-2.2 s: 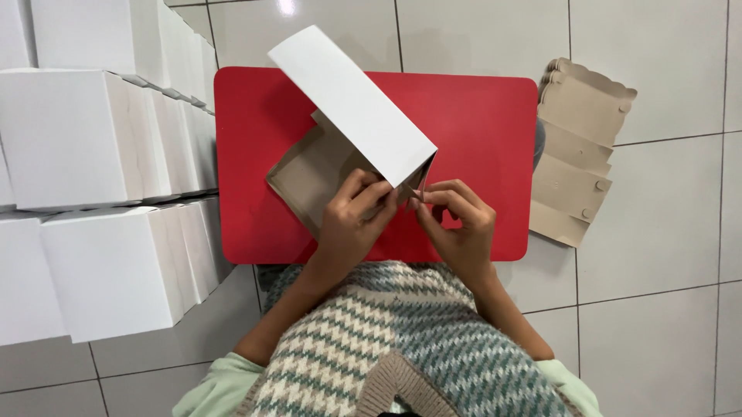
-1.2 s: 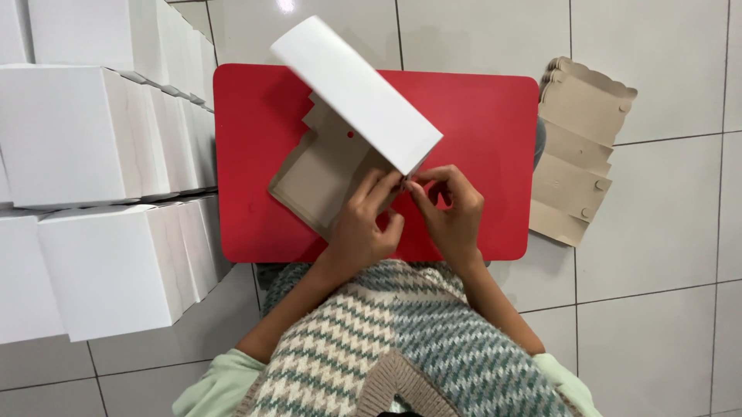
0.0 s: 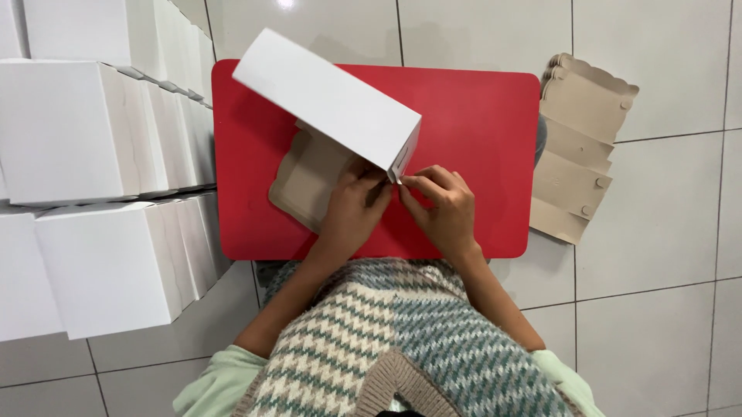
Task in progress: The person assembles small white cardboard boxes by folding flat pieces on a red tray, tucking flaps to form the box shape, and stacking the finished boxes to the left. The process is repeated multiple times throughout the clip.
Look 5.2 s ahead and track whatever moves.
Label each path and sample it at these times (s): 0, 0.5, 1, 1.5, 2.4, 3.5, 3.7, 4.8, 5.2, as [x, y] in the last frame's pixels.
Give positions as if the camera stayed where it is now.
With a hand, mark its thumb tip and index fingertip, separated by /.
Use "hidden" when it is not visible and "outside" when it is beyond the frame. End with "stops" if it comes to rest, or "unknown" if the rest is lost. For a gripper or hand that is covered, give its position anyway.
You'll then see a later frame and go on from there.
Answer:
white cardboard box: [336, 130] [349, 124] [407, 139] [394, 168] [404, 164] [380, 173] [381, 170] [391, 164] [399, 151]
left hand: [400, 177]/[398, 170] [403, 183]/[403, 180] [398, 191]/[396, 198] [447, 233]/[435, 232] [393, 144]/[403, 148] [406, 160]/[395, 139] [407, 158]/[396, 138] [420, 193]/[429, 184] [418, 177]/[422, 171]
right hand: [402, 185]/[403, 183] [395, 194]/[406, 185] [501, 171]/[464, 131] [481, 190]/[476, 137] [477, 164]/[473, 126] [421, 166]/[422, 162] [421, 164]/[420, 160] [412, 184]/[420, 139] [439, 186]/[453, 180]

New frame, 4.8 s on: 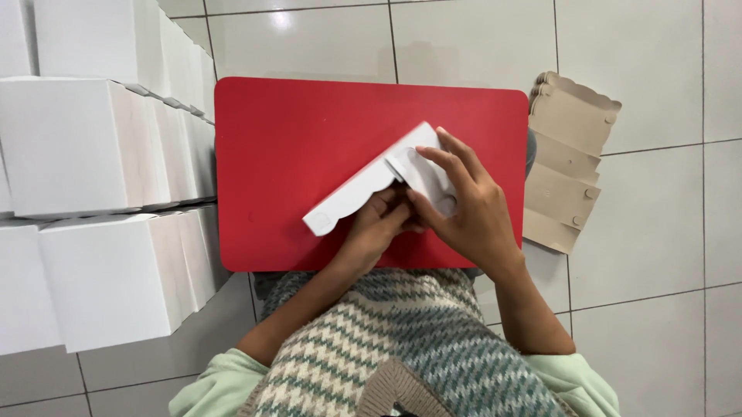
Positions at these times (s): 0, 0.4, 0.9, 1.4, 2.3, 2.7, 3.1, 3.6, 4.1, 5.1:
white cardboard box: [388, 174] [395, 161] [401, 153] [396, 149] [408, 229] [416, 220] [395, 183] [389, 160] outside outside
left hand: [416, 202]/[425, 193] [414, 186]/[418, 181] [417, 180]/[419, 171] [413, 179]/[415, 160] [370, 221]/[389, 212] [428, 211]/[418, 180] [391, 165]/[413, 172] [395, 185]/[376, 124] [81, 230]/[19, 191] [154, 209]/[102, 147]
right hand: [409, 192]/[416, 149] [435, 194]/[448, 187] [442, 180]/[449, 184] [423, 200]/[428, 185] [455, 178]/[453, 166] [444, 175]/[449, 157] [404, 245]/[404, 201] [414, 216]/[440, 137] outside outside

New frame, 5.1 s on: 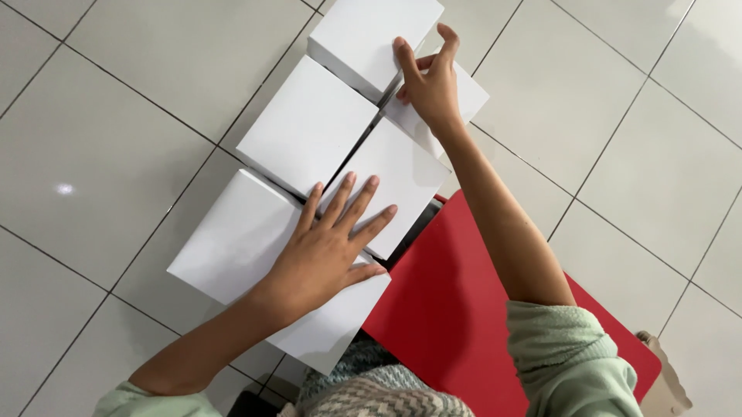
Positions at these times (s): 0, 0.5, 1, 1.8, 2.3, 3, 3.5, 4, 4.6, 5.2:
white cardboard box: [371, 41] [352, 100] hidden hidden hidden hidden hidden hidden hidden hidden
cardboard box blank with scalloped edge: [663, 388] [663, 388] [663, 388] [565, 226] [641, 327] [668, 330] [547, 301] stops
white cardboard box: [325, 313] [325, 313] [325, 313] [325, 313] [325, 313] [325, 313] [325, 313] [325, 313] [322, 271] [298, 257]
left hand: [387, 270]/[396, 206] [455, 413]/[483, 393] [515, 368]/[547, 353] [549, 323]/[543, 310] [594, 393]/[598, 380] [533, 397]/[556, 371] [472, 366]/[492, 331] [416, 366]/[393, 314] [292, 343]/[253, 302] [307, 344]/[267, 279]
right hand: [399, 40]/[436, 29] [488, 202]/[510, 176] [611, 268]/[629, 246] [542, 308]/[537, 271] [606, 393]/[609, 374] outside [472, 402]/[463, 383] [441, 281]/[437, 246] [357, 303]/[379, 248] [378, 182]/[428, 106]

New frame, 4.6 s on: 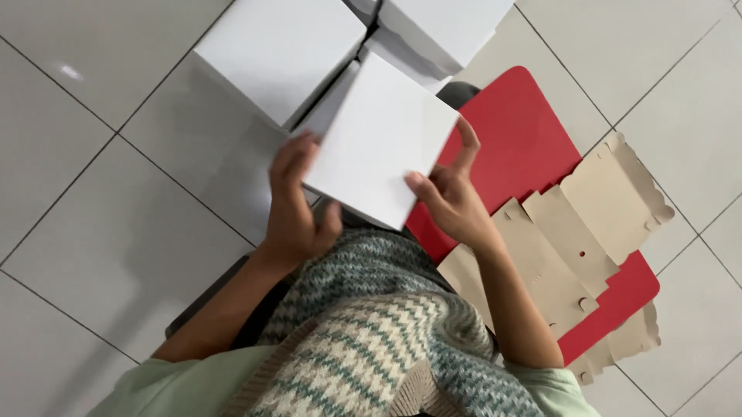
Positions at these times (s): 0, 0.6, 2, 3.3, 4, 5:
cardboard box blank with scalloped edge: [562, 243] [562, 243] [562, 243] [562, 243] [550, 230] [549, 235]
white cardboard box: [380, 141] [353, 125] stops
left hand: [342, 202]/[314, 142] [362, 203]/[337, 119] [426, 276]/[447, 234] [497, 245]/[541, 235] [479, 265]/[486, 256] [503, 277]/[537, 262]
right hand: [417, 180]/[453, 129] [481, 48]/outside [564, 168]/[657, 141] [626, 331]/[641, 331] [534, 333]/[541, 319] [499, 323]/[552, 285]

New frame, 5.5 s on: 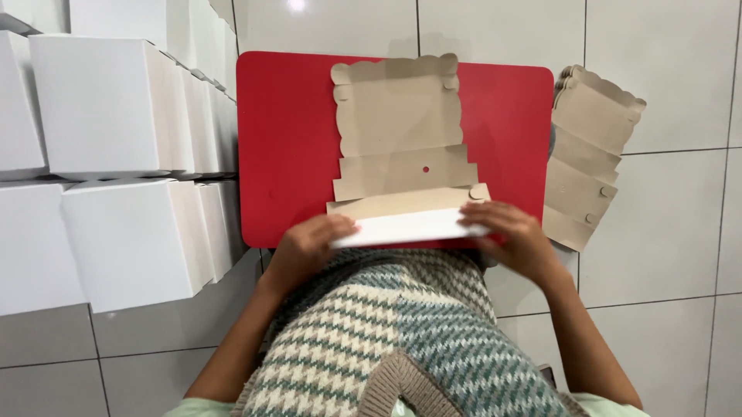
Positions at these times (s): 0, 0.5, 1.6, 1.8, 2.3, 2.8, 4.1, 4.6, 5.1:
cardboard box blank with scalloped edge: [403, 162] [416, 134] [403, 147] [401, 148] [400, 148] [400, 155] [402, 133] [382, 150] [375, 141]
left hand: [347, 240]/[355, 230] [393, 170]/[398, 129] [403, 169]/[406, 128] [394, 158]/[385, 112] [389, 140]/[377, 95] [397, 144]/[393, 105] [437, 162]/[428, 144] [459, 190]/[436, 181] [431, 182]/[436, 172]
right hand: [461, 236]/[459, 217] [428, 155]/[433, 123] [401, 102]/[424, 68] [400, 115]/[410, 98] [424, 131]/[435, 98] [419, 138]/[419, 106] [472, 163]/[481, 156] [459, 180]/[461, 172] [448, 183]/[452, 185]

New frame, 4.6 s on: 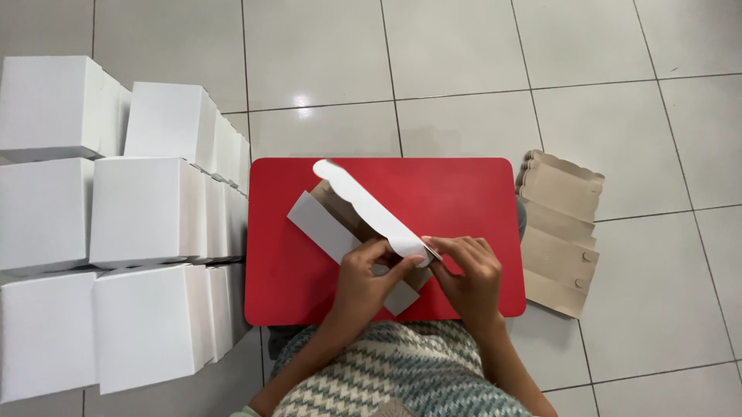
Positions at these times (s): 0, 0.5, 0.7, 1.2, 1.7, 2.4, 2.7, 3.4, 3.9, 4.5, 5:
cardboard box blank with scalloped edge: [365, 229] [358, 222] [355, 223] [353, 219] [344, 215] [416, 229] [412, 221] [392, 215] [387, 215] [392, 212] [395, 210]
left hand: [425, 258]/[407, 252] [403, 253]/[406, 245] [401, 254]/[404, 245] [399, 255]/[405, 241] [405, 256]/[402, 238] [394, 287]/[398, 297] [375, 292]/[368, 228] [415, 276]/[409, 242] [419, 280]/[416, 244] [418, 279]/[416, 246] [426, 285]/[428, 250]
right hand: [428, 250]/[426, 244] [417, 253]/[420, 255] [417, 252]/[417, 254] [415, 254]/[418, 255] [409, 250]/[408, 248] [491, 206]/[481, 186] [471, 224]/[483, 223] [426, 247]/[431, 251] [431, 248]/[431, 249] [433, 252]/[434, 252] [428, 251]/[429, 255]

